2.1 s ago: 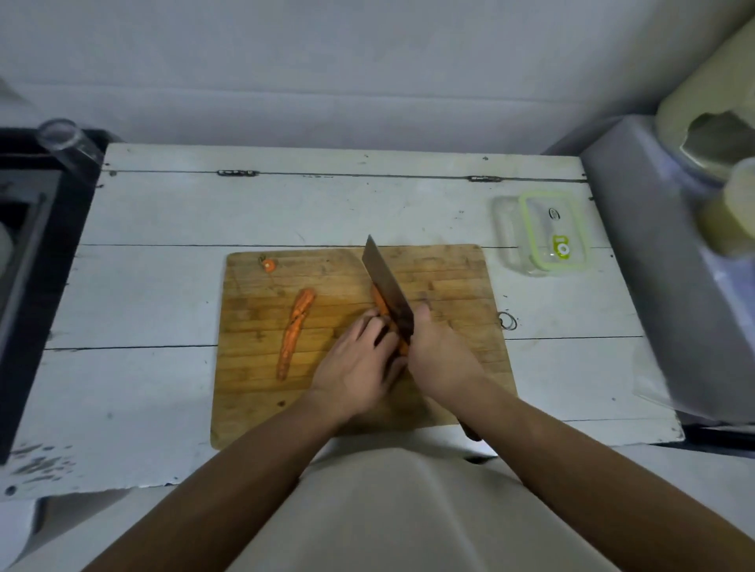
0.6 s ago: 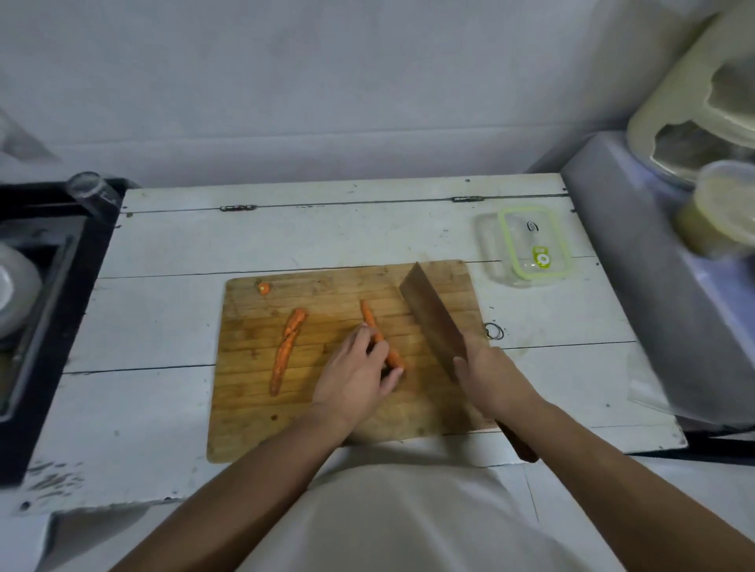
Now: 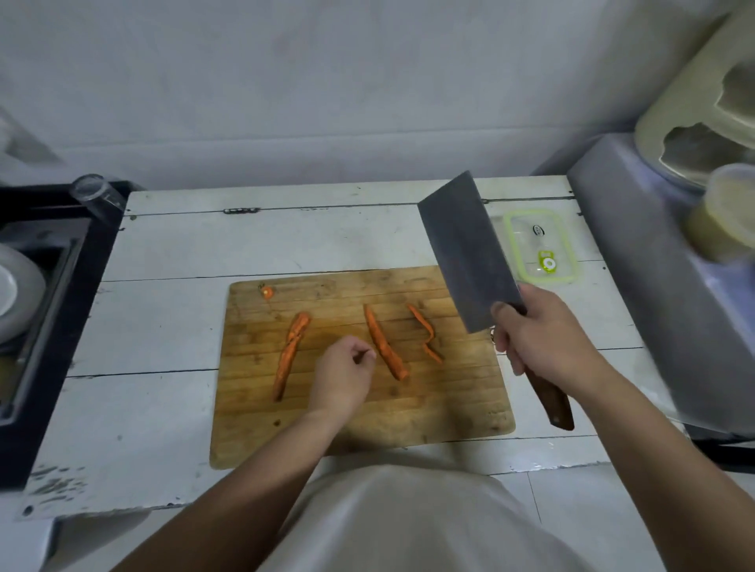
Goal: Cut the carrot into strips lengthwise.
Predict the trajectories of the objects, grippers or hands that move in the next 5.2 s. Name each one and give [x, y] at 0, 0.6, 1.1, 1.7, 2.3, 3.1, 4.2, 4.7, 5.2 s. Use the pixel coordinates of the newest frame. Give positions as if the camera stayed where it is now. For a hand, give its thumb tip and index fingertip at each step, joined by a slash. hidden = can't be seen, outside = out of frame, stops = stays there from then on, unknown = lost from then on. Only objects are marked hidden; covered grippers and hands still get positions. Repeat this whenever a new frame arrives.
cleaver with wooden handle: [481, 274] [407, 341] [405, 350] [396, 345] [389, 340] [384, 334] [397, 348] [403, 329] [436, 315]
left hand: [371, 350]/[375, 354] [390, 360]/[397, 375] [393, 358]/[402, 368] [392, 360]/[406, 367] [389, 360]/[404, 355] [393, 357]/[405, 355] [387, 358]/[401, 366] [388, 358]/[399, 377] [382, 364]/[393, 355]
right hand: [503, 307]/[499, 317] [430, 381]/[429, 372] [432, 399]/[429, 387] [424, 401]/[415, 364] [420, 388]/[413, 370] [416, 387]/[407, 359] [435, 409]/[420, 380] [428, 361]/[422, 338] [451, 345]/[443, 335]

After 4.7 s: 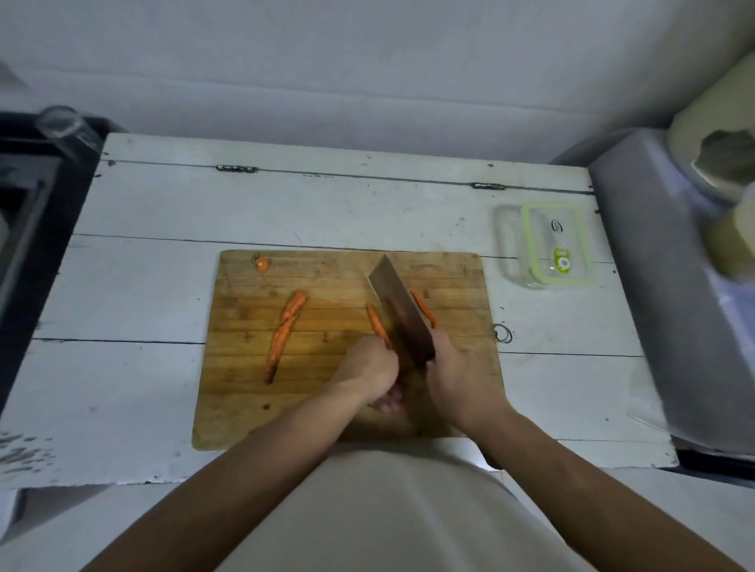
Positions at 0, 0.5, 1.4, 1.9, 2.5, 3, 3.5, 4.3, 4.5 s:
cleaver with wooden handle: [408, 321] [446, 311] [478, 325] [451, 339] [375, 346] [391, 344] [378, 355] [368, 351] [371, 352]
slender carrot: [380, 329] [391, 349] [362, 375] [366, 361] [359, 349] [359, 355] [354, 351] [351, 347] [351, 344]
left hand: [388, 349]/[397, 370] [381, 355]/[393, 346] [350, 333]/[340, 346] [349, 356]/[374, 344] [358, 362]/[368, 379] [358, 370]/[356, 363] [361, 407]/[361, 366] [369, 411]/[366, 368] [368, 410]/[365, 367]
right hand: [431, 357]/[427, 332] [458, 344]/[451, 333] [480, 356]/[488, 355] [477, 375]/[467, 368] [403, 387]/[394, 371] [424, 378]/[415, 356] [413, 388]/[405, 368] [416, 401]/[398, 366] [411, 397]/[399, 369]

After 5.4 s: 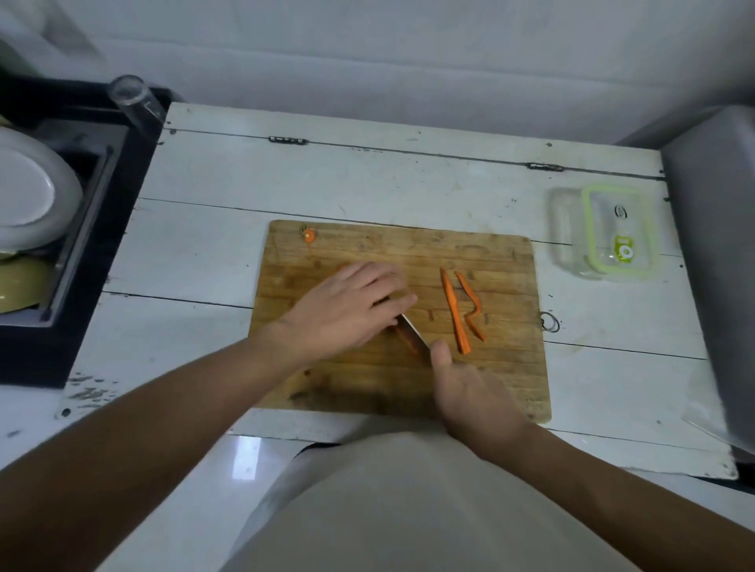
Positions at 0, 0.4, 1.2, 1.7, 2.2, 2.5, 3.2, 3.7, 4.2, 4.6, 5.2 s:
cleaver with wooden handle: [414, 333] [423, 343] [405, 321] [405, 320] [401, 314] [386, 301] [404, 320] [404, 324] [386, 296] [375, 273] [373, 259]
slender carrot: [407, 337] [400, 332] [386, 321] [382, 318] [383, 315] [383, 315] [380, 305] [379, 298] stops
left hand: [389, 312]/[407, 293] [402, 316]/[408, 320] [408, 386]/[401, 338] [408, 388]/[403, 341] [408, 387]/[401, 340] [401, 381]/[393, 346] [386, 361]/[376, 324] [393, 358]/[388, 322] [390, 358]/[387, 322] [392, 356]/[388, 325] [390, 359]/[389, 328]
right hand: [447, 383]/[434, 343] [449, 380]/[437, 345] [442, 373]/[431, 338] [443, 370]/[436, 336] [433, 362]/[429, 331] [423, 349]/[412, 321] [444, 386]/[427, 355] [430, 393]/[425, 338] [413, 343]/[409, 306] [396, 327]/[394, 297] [393, 314]/[391, 286]

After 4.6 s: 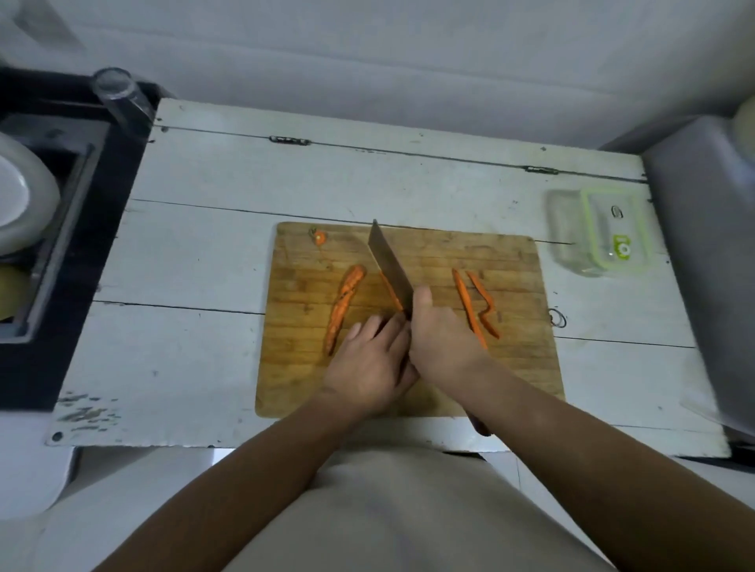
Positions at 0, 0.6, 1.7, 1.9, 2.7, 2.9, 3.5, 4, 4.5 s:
cleaver with wooden handle: [395, 276] [394, 262] [547, 287] [556, 296] [476, 334] [447, 344] [485, 323] [466, 327] [475, 331]
slender carrot: [394, 295] [394, 296] [448, 302] [448, 302] [365, 340] [358, 356] [438, 337] [443, 338] [445, 337]
curved pointed carrot strip: hidden hidden [527, 314] [580, 339] [629, 313] stops
left hand: [413, 359]/[406, 328] [410, 362]/[406, 331] [388, 329]/[416, 313] [419, 334]/[421, 334] [360, 328]/[368, 328] [360, 353]/[353, 344] [423, 337]/[418, 342] [430, 341]/[429, 330] [432, 346]/[430, 324]
right hand: [419, 329]/[415, 300] [416, 316]/[412, 288] [557, 312]/[546, 299] [563, 323]/[550, 306] [496, 359]/[489, 338] [468, 374]/[462, 350] [505, 355]/[505, 335] [498, 372]/[491, 347] [508, 374]/[500, 350]

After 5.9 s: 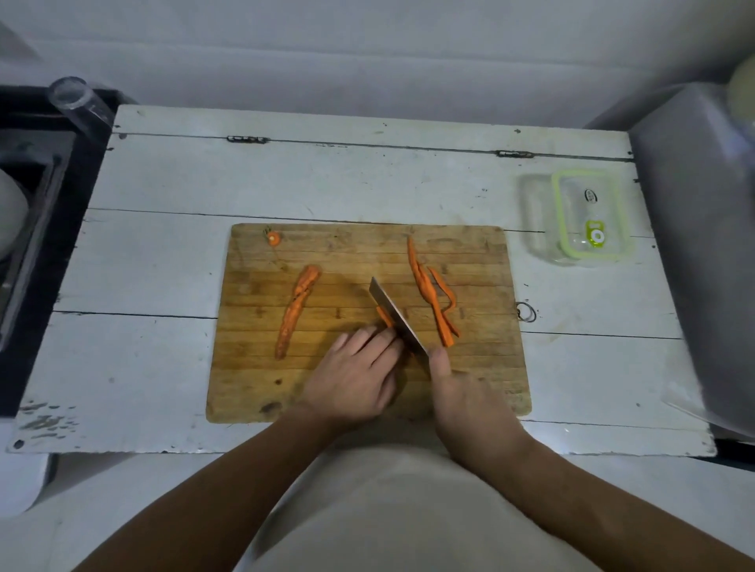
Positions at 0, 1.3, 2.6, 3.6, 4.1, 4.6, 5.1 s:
cleaver with wooden handle: [403, 324] [391, 313] [434, 323] [439, 339] [418, 347] [405, 335] [409, 329]
slender carrot: [387, 320] [383, 317] [419, 336] [398, 339] [388, 335] [380, 328] [382, 324]
left hand: [390, 374]/[397, 342] [394, 376]/[397, 341] [405, 344]/[411, 333] [367, 371]/[377, 347] [392, 383]/[392, 345] [394, 380]/[395, 344] [394, 376]/[396, 345]
right hand: [448, 386]/[429, 339] [432, 369]/[417, 333] [468, 368]/[460, 343] [473, 378]/[464, 350] [463, 379]/[445, 353] [460, 381]/[432, 348] [443, 367]/[432, 345]

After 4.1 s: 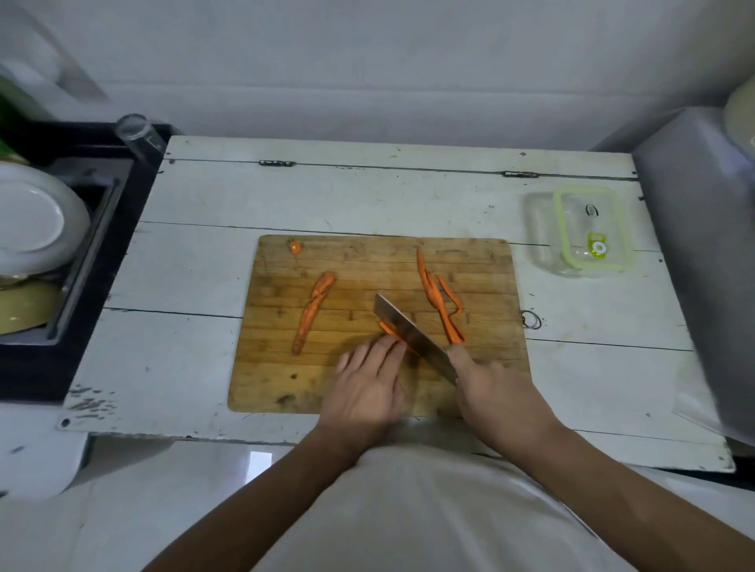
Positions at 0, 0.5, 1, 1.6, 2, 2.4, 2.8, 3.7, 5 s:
cleaver with wooden handle: [422, 344] [410, 333] [414, 327] [497, 291] [522, 314] [541, 323] [532, 328] [520, 323] [488, 304]
slender carrot: [395, 335] [387, 327] [386, 321] [415, 330] [400, 326] [409, 319] stops
long tapered carrot strip: [444, 311] [444, 311] [444, 311] [444, 311] [444, 311] [444, 311] [444, 311] [451, 323] [435, 341]
curved pointed carrot strip: [423, 271] [423, 271] [423, 271] [423, 271] [423, 271] [427, 267] [409, 265] [372, 260] [372, 260]
left hand: [398, 380]/[399, 345] [400, 377]/[402, 345] [401, 373]/[403, 345] [396, 344]/[417, 311] [363, 334]/[374, 327] [424, 298]/[439, 290] [414, 289]/[429, 273] [432, 317]/[442, 310] [407, 341]/[411, 344]
right hand: [464, 375]/[448, 350] [461, 376]/[436, 345] [445, 364]/[436, 343] [511, 326]/[502, 304] [531, 353]/[527, 335] [550, 362]/[545, 344] [545, 362]/[539, 343] [535, 353]/[530, 347] [503, 324]/[505, 320]

